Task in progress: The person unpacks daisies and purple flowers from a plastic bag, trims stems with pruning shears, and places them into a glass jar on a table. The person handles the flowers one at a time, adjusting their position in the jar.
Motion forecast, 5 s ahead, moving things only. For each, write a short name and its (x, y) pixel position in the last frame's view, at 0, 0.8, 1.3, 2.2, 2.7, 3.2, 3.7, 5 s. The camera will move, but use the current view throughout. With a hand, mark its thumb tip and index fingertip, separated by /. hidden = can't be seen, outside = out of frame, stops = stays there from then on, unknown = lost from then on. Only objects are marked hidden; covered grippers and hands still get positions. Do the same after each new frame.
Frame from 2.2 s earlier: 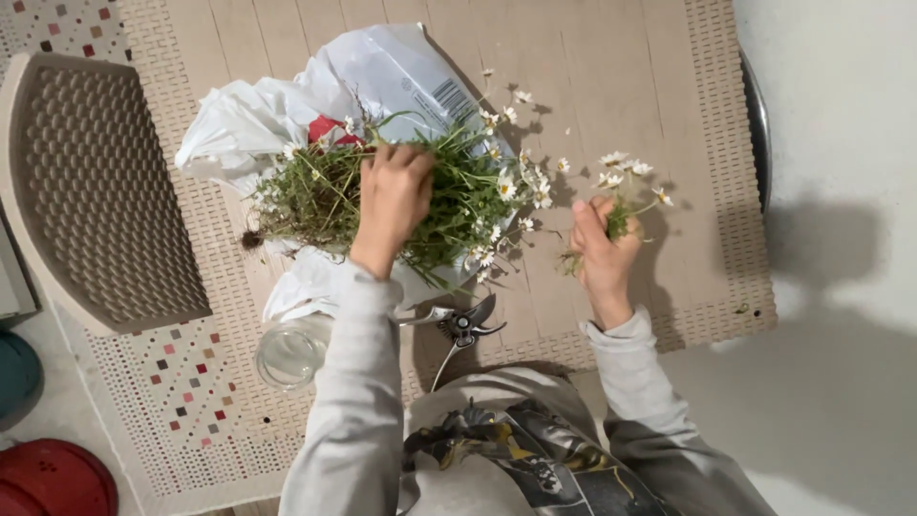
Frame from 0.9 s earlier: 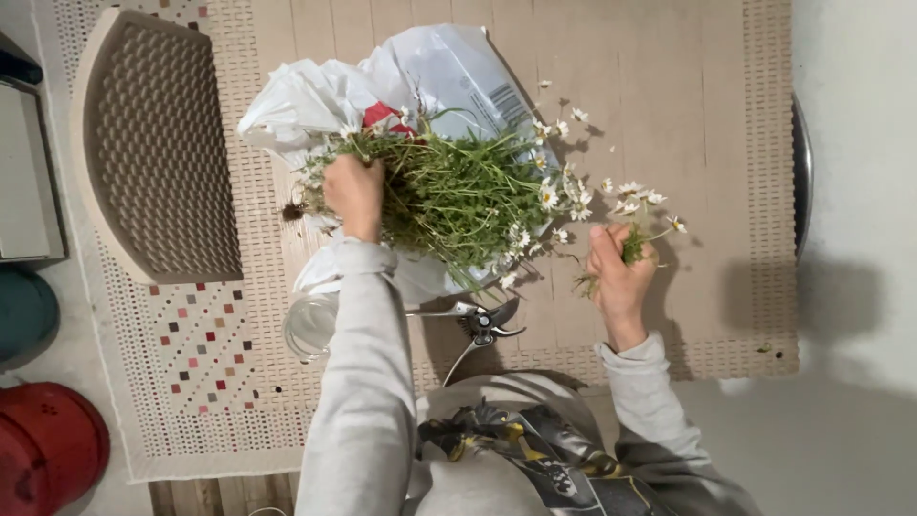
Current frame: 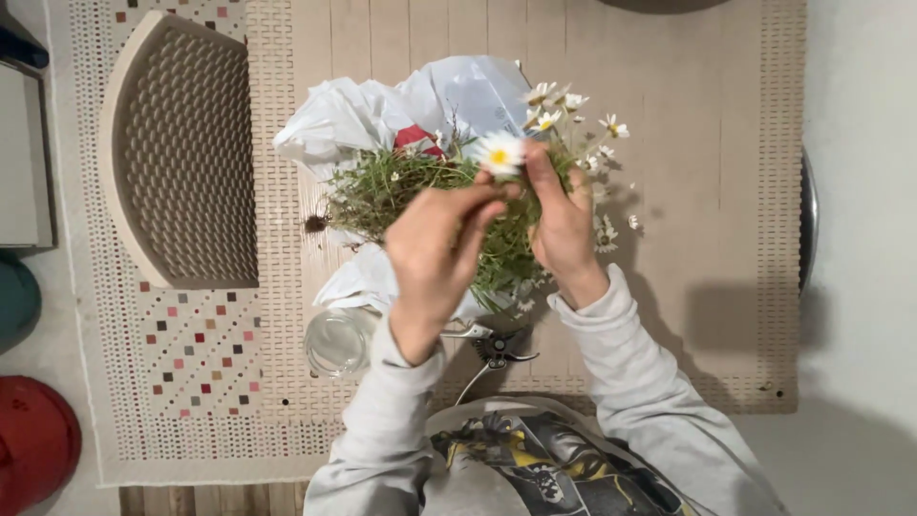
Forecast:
small bunch of daisies: (566, 151) (755, 156) (778, 211) (707, 347) (704, 359) (671, 339) (624, 300) (639, 281)
pruning shears: (490, 347) (489, 337) (475, 327) (536, 385) (534, 383) (536, 377) (543, 359) (490, 341)
single daisy: (499, 156) (787, 117) hidden hidden hidden hidden hidden hidden
left hand: (497, 204)/(489, 189) (497, 343)/(499, 329) (459, 350)/(443, 320) (492, 476)/(537, 452) (527, 458)/(525, 387) (519, 414)/(514, 408) (544, 401)/(530, 391) (452, 347)/(449, 325)
right hand: (538, 151)/(508, 164) (747, 155)/(695, 168) (772, 232)/(717, 243) (683, 363)/(640, 373) (696, 381)/(650, 395) (668, 352)/(629, 369) (632, 298)/(605, 317) (647, 273)/(624, 293)

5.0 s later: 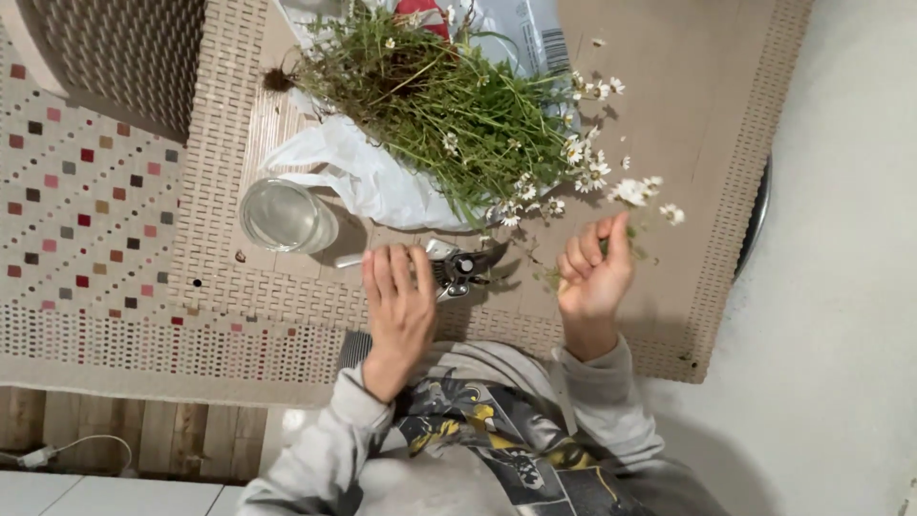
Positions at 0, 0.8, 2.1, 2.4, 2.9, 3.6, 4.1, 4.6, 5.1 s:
small bunch of daisies: (622, 225) (600, 215) (553, 242) (509, 236) (352, 294) (220, 235) (277, 222) (299, 239) (278, 247)
pruning shears: (453, 269) (439, 246) (465, 264) (463, 271) (466, 271) stops
left hand: (413, 268)/(415, 244) (408, 239)/(410, 208) (443, 258)/(442, 240) (457, 296)/(451, 231) (403, 303)/(379, 241) (269, 264)/(271, 263) (318, 261)/(323, 255) (348, 271)/(328, 242) (339, 295)/(288, 256)
right hand: (631, 219)/(606, 234) (601, 206)/(574, 233) (563, 237)/(544, 246) (498, 256)/(498, 256) (389, 309)/(397, 284) (289, 281)/(276, 242) (356, 250)/(337, 224) (357, 270)/(342, 242) (342, 261)/(318, 242)

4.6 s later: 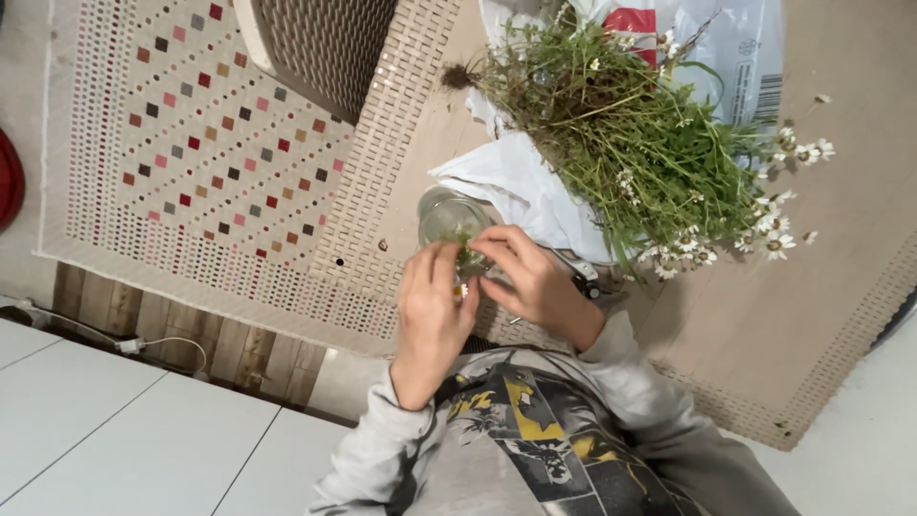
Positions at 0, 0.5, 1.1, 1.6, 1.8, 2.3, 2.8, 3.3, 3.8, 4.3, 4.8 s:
small bunch of daisies: (463, 261) (445, 266) (429, 254) (431, 248) (456, 222) stops
large leafy bunch of daisies: hidden hidden hidden hidden hidden hidden (735, 179) (755, 123) (814, 26) (753, 16) (742, 27)
left hand: (471, 276)/(462, 246) (457, 297)/(420, 251) (426, 300)/(374, 259) (377, 300)/(305, 258) (411, 233)/(379, 178) (600, 126)/(606, 119) (693, 196)/(720, 149) (720, 141)/(722, 121) (794, 54)/(801, 11) outside outside
right hand: (479, 277)/(473, 247) (469, 267)/(453, 244) (482, 253)/(445, 223) (484, 256)/(427, 225) (536, 242)/(492, 206) (688, 260)/(698, 234) (710, 304)/(733, 266) (836, 264)/(855, 251) (713, 160)/(743, 122) (723, 66)/(746, 33) (729, 67)/(781, 20)

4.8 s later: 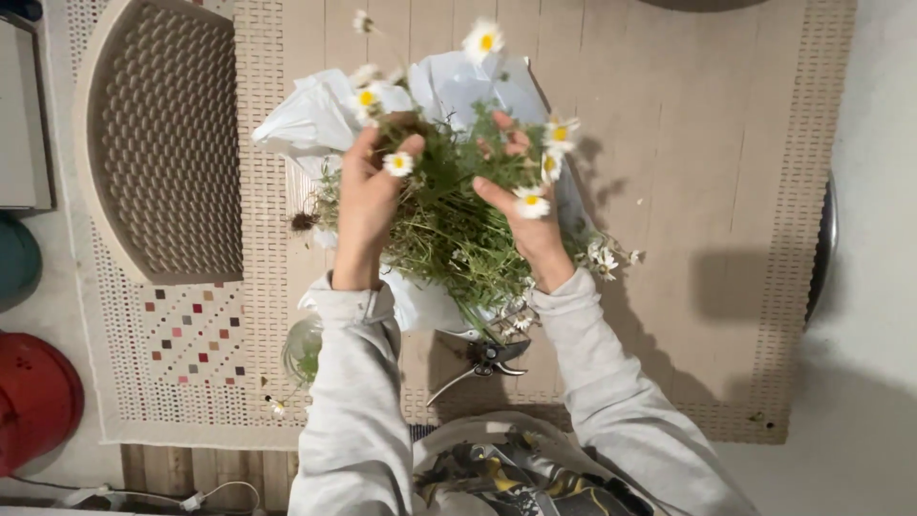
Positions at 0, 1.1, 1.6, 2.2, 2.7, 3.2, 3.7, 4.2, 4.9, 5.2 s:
large leafy bunch of daisies: (458, 148) (506, 153) (526, 153) (531, 151) (535, 152) (573, 188) (517, 316) (547, 248) (570, 229) (583, 204)
left hand: (424, 142)/(416, 118) (440, 138)/(454, 118) (468, 206)/(464, 163) (458, 204)/(450, 184) (414, 202)/(409, 193) (398, 202)/(404, 174) (442, 229)/(454, 211) (453, 249)/(456, 230) (463, 234)/(453, 208) (432, 327)/(431, 318)
right hand: (469, 175)/(489, 126) (464, 180)/(488, 168) (484, 169)/(489, 133) (497, 155)/(499, 138) (513, 153)/(518, 138) (545, 172)/(545, 184) (478, 297)/(482, 291) (509, 259)/(514, 262) (537, 210)/(549, 185) (543, 180)/(531, 180)

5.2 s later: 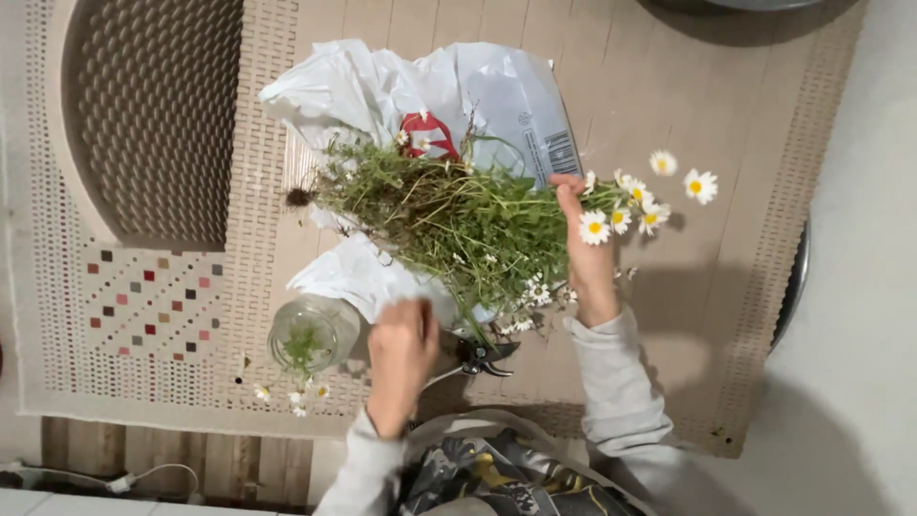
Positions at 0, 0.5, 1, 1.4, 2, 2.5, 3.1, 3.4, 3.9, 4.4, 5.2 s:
pruning shears: (471, 358) (466, 356) (468, 350) (481, 396) (526, 333) (522, 272) (520, 269) (520, 266) (523, 272) (517, 267) (528, 363)
large leafy bunch of daisies: (605, 204) (592, 177) (600, 199) (603, 195) (614, 217) (610, 240) (604, 234) (605, 237) (613, 234) (606, 240) (692, 256)
left hand: (428, 312)/(426, 303) (429, 381)/(431, 365) (444, 328)/(460, 312) (452, 377)/(464, 357) (525, 358)/(541, 364) (540, 310)/(541, 304) (535, 300)/(524, 315) (535, 303)/(521, 313) (544, 310)/(519, 305) (528, 284)/(524, 299) (547, 404)/(518, 367)
right hand: (569, 175)/(553, 173) (543, 182)/(572, 162) (546, 190)/(564, 183) (548, 196)/(565, 188) (549, 211)/(571, 209) (538, 235)/(560, 230) (539, 241)/(561, 234) (539, 246)/(560, 236) (598, 233)/(583, 204) (548, 262)/(562, 249) (630, 246)/(642, 231)

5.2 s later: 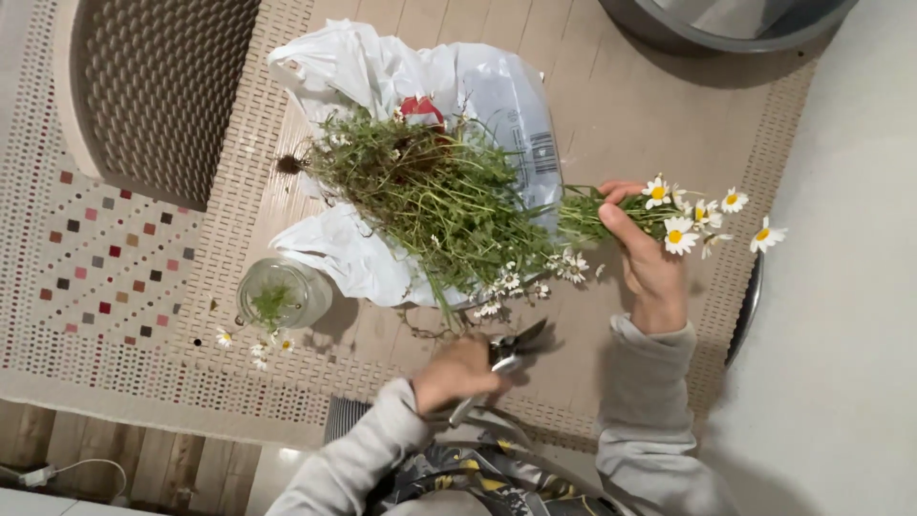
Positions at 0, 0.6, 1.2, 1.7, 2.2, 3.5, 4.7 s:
pruning shears: (499, 357) (480, 347) stops
large leafy bunch of daisies: (652, 218) (592, 267) (565, 283) (586, 262) (611, 249) (245, 307) (255, 257)
left hand: (515, 394)/(488, 364) (495, 333)/(479, 309) (471, 308)/(475, 295) (479, 274)/(486, 270) (439, 189)/(455, 161) (237, 310)/(214, 286) (260, 283)/(235, 258)
right hand: (599, 207)/(610, 199) (526, 278)/(536, 254) (504, 296)/(508, 256) (525, 276)/(533, 225) (542, 252)/(548, 227) (239, 291)/(234, 279) (267, 298)/(258, 267)

